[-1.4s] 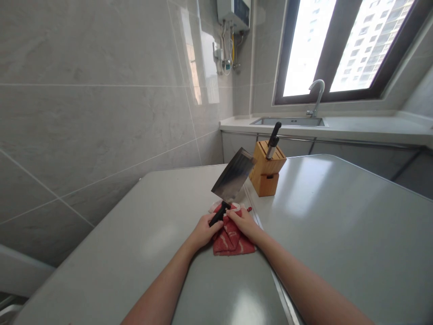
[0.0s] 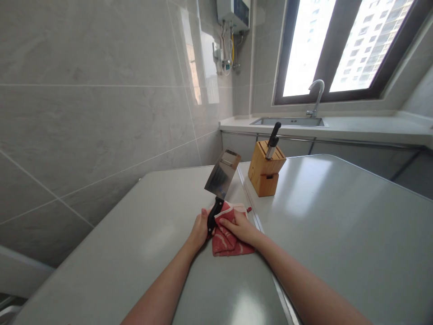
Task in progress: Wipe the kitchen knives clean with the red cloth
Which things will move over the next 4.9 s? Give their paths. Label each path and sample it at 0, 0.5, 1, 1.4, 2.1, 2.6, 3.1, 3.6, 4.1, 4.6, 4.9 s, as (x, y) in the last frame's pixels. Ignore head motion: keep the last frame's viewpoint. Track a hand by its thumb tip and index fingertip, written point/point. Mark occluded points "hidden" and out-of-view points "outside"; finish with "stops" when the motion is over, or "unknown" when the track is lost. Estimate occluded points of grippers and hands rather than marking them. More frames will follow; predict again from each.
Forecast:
left hand: (204, 209)/(221, 219) (210, 212)/(225, 214) (212, 212)/(224, 209) (211, 212)/(224, 209) (209, 212)/(225, 217) (209, 212)/(224, 225) (210, 212)/(224, 225) (210, 212)/(221, 228) (208, 212)/(223, 227) (206, 212)/(223, 219) (206, 212)/(223, 214)
right hand: (221, 218)/(218, 216) (220, 223)/(218, 215) (221, 218)/(220, 218) (223, 216)/(221, 217) (221, 218)/(219, 215) (221, 218)/(218, 214) (222, 217)/(219, 214) (228, 206)/(225, 207) (222, 213)/(220, 209) (221, 216)/(218, 214) (219, 221)/(217, 217)

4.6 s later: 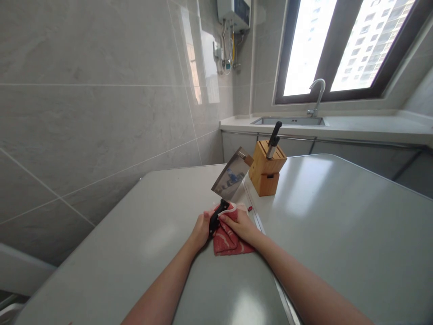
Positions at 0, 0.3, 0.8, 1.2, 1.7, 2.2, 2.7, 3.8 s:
left hand: (206, 211)/(224, 219) (207, 211)/(223, 214) (209, 212)/(225, 215) (211, 212)/(226, 215) (210, 212)/(224, 221) (222, 215)/(226, 209) (220, 218)/(225, 216) (218, 219)/(223, 219)

